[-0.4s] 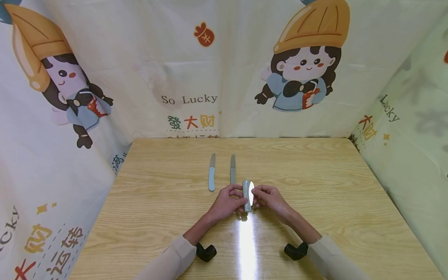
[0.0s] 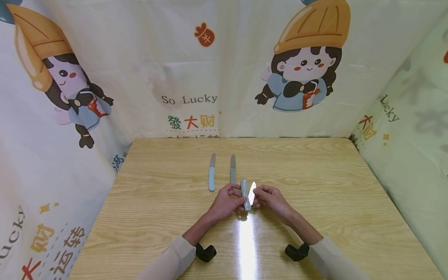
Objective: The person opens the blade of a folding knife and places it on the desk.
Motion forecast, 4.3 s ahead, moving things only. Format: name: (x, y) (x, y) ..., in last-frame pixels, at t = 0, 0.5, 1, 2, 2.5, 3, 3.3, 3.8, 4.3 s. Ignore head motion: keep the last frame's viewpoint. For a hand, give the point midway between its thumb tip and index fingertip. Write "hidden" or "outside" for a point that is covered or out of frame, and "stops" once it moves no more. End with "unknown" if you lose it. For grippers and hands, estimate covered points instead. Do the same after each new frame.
grey-green folding knife: (246, 194) (247, 193) (250, 205) (250, 212) (247, 212) (245, 213) (241, 212) (239, 212) (237, 208)
left hand: (245, 195) (242, 187) (244, 203) (245, 210) (243, 211) (241, 213) (238, 213) (235, 213) (233, 211)
right hand: (253, 194) (255, 191) (253, 195) (251, 200) (252, 200) (253, 202) (254, 203) (256, 203) (261, 202)

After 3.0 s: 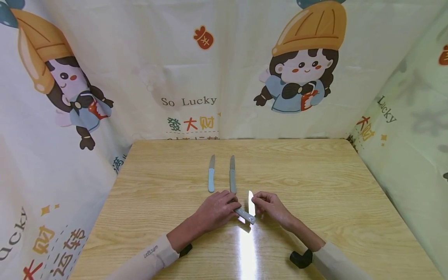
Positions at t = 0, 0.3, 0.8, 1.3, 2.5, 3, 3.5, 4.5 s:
grey-green folding knife: (244, 214) (240, 213) (238, 213) (236, 209) (234, 201) (244, 193) (253, 189) (254, 182)
left hand: (240, 214) (237, 213) (234, 214) (232, 212) (232, 208) (242, 204) (239, 202) (233, 205)
right hand: (251, 203) (253, 203) (255, 204) (260, 203) (256, 201) (247, 196) (255, 182) (254, 175)

